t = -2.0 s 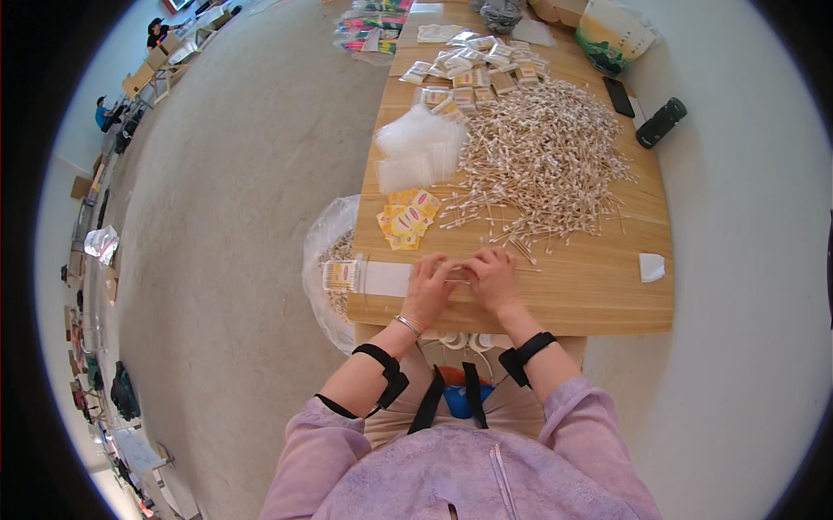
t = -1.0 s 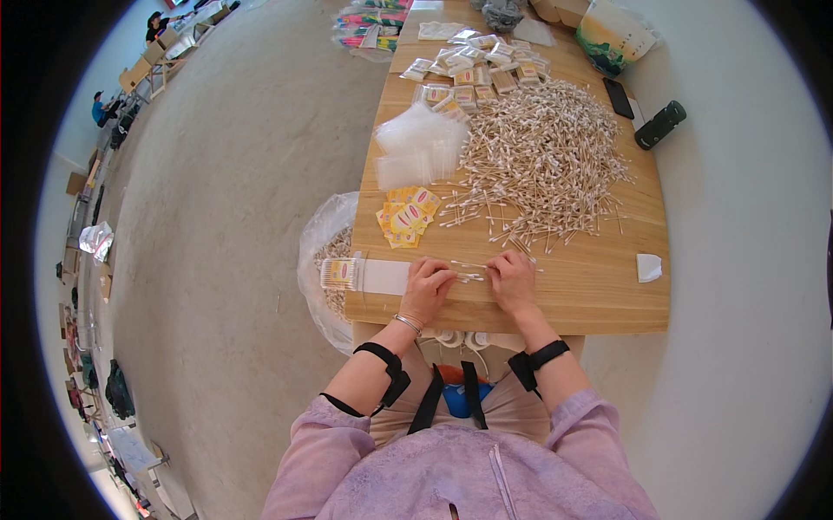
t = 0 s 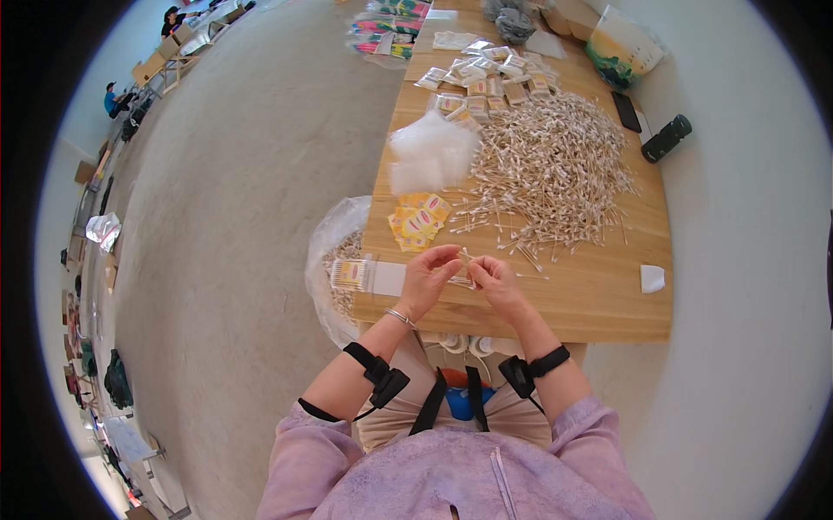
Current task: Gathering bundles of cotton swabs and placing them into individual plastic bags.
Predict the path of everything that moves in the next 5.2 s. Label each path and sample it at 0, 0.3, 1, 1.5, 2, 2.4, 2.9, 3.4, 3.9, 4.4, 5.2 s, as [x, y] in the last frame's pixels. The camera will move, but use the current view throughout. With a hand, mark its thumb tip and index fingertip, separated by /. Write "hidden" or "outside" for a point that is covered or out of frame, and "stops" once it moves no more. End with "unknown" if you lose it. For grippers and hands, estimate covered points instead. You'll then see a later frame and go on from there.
wooden cotton swab: hidden hidden hidden hidden [460, 220] [458, 211] [457, 235] [455, 245] [454, 251] [472, 242] hidden
left hand: [456, 262]/[454, 251] [459, 261]/[459, 254] [451, 257]/[458, 255] [390, 263]/[392, 275] [298, 309]/[280, 293] [389, 268]/[387, 260] [453, 236]/[451, 234] [451, 246]/[450, 246] [365, 258]/[371, 272] [283, 317]/[277, 310] [464, 292]/[464, 266]
right hand: [468, 263]/[466, 272] [463, 265]/[459, 275] [459, 267]/[454, 272] [453, 274]/[452, 276] [462, 219]/[465, 219] [463, 221]/[463, 218] [460, 237]/[464, 234] [458, 253]/[459, 248] [460, 249]/[459, 246] [472, 239]/[470, 237] [537, 278]/[537, 273]

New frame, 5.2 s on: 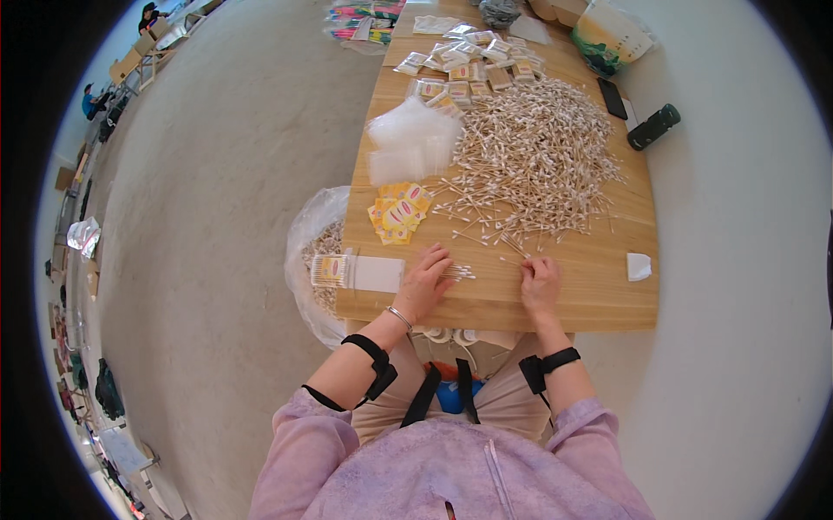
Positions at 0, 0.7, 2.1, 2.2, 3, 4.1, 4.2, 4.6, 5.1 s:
left hand: [449, 284]/[449, 257] [450, 284]/[438, 239] [446, 272]/[446, 259] stops
right hand: [523, 268]/[523, 263] [454, 249]/[452, 246] [465, 259]/[465, 257] [465, 258]/[466, 256] [468, 260]/[469, 258] [469, 257]/[468, 252] [470, 255]/[470, 252] [485, 267]/[485, 264] [483, 260]/[485, 260]

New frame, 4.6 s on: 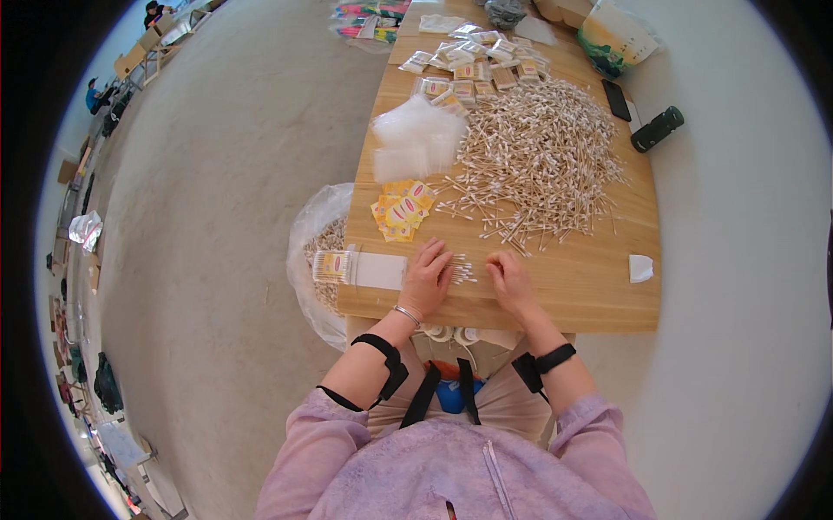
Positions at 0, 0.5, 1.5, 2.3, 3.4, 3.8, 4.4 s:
small bundle of cotton swabs: [458, 268] [461, 268] [435, 263] [459, 265] [448, 279] stops
wooden cotton swab: hidden hidden hidden [485, 232] [474, 235] [455, 229] [445, 241]
left hand: [450, 268]/[451, 253] [451, 267]/[455, 254] [420, 249]/[424, 232] [450, 274]/[449, 251] [448, 254]/[443, 239] [454, 233]/[450, 222] [439, 231]/[443, 228]
right hand: [489, 265]/[490, 262] [488, 258]/[490, 259] [434, 308]/[450, 261] [489, 237]/[486, 232] [481, 242]/[479, 235] [459, 240]/[460, 236] [444, 250]/[444, 251]

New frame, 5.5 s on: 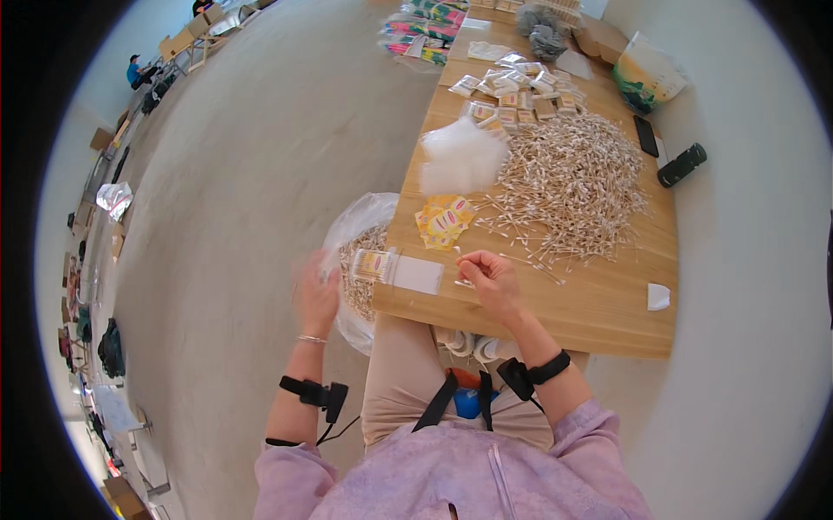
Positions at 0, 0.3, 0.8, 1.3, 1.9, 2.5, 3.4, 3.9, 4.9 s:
small bundle of cotton swabs: [467, 282] [467, 282] [467, 282] [467, 282] [467, 282] [467, 282] [471, 266] stops
wooden cotton swab: [461, 256] [447, 267] [458, 280] [466, 285] [473, 279] [488, 256] [476, 256] stops
left hand: [329, 265]/[326, 258] [445, 258]/[455, 257] [450, 268]/[461, 270] [450, 259]/[461, 261] [460, 266]/[472, 261] [441, 268]/[439, 254] [447, 263]/[449, 247] stops
right hand: [458, 263]/[453, 264] [447, 273]/[442, 271] [457, 280]/[447, 290] [467, 278]/[457, 286] [478, 277]/[464, 293] [489, 261]/[490, 264] [479, 274]/[482, 255] [441, 319]/[455, 307] [492, 291]/[502, 271]

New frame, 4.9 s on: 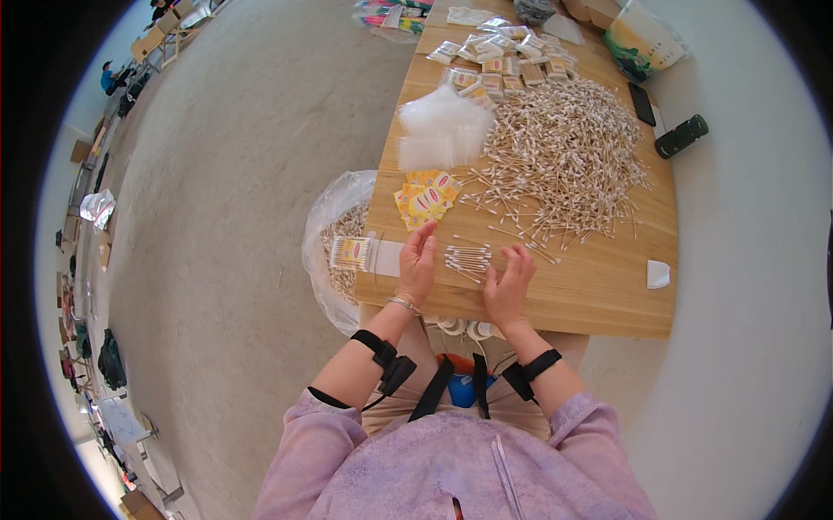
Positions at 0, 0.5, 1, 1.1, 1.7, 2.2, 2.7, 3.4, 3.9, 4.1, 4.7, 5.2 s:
small bundle of cotton swabs: [467, 259] [466, 255] [455, 253] [452, 254] [456, 255] [461, 257] [452, 262] [455, 253] [449, 255] [449, 258] [449, 263] [447, 265]
left hand: [432, 238]/[434, 222] [435, 238]/[437, 223] [435, 240]/[442, 227] [429, 240]/[439, 227] [426, 237]/[433, 223] [441, 240]/[447, 225] [427, 238]/[439, 225] [428, 240]/[439, 225] [430, 241]/[440, 226] [425, 240]/[437, 225] [437, 251]/[435, 235] [460, 317]/[450, 273]
right hand: [486, 271]/[497, 250] [482, 266]/[508, 235] [459, 270]/[474, 235] [448, 288]/[460, 247] [462, 262]/[470, 232] [475, 250]/[478, 227] [442, 297]/[460, 252] [473, 249]/[479, 226] [466, 248]/[463, 233] [471, 249]/[473, 228] [438, 292]/[466, 245] [445, 295]/[467, 243]

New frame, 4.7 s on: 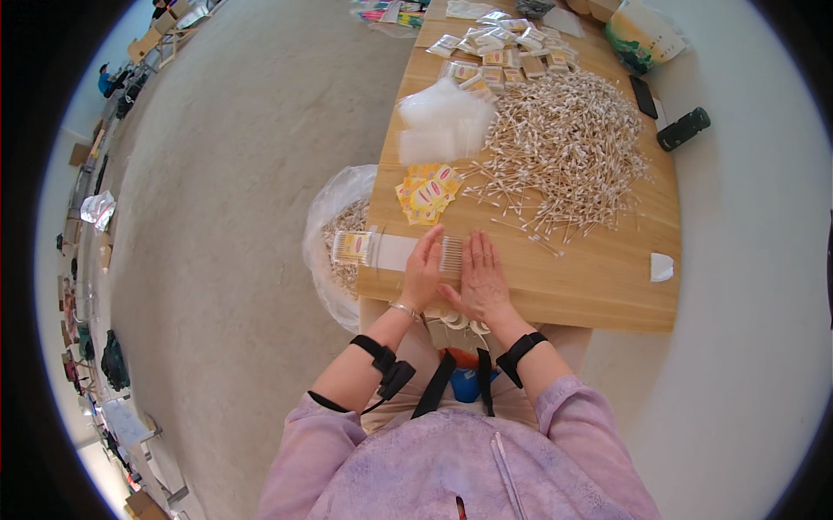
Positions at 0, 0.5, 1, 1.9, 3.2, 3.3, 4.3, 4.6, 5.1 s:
small bundle of cotton swabs: [454, 256] [454, 253] [454, 253] [457, 252] [458, 258] [460, 258] [415, 255] [401, 256] [400, 255]
left hand: [441, 244]/[440, 228] [465, 310]/[455, 267] [472, 310]/[457, 260] [470, 295]/[453, 249] [453, 285]/[453, 246] [452, 283]/[450, 246] [394, 238]/[405, 224] [379, 239]/[392, 225] [378, 239]/[391, 223]
right hand: [443, 286]/[471, 239] [450, 288]/[472, 236] [451, 287]/[472, 235] [453, 285]/[472, 236] [450, 296]/[473, 244] [451, 296]/[473, 244] [403, 280]/[429, 243] [392, 284]/[415, 243] [393, 290]/[413, 246]

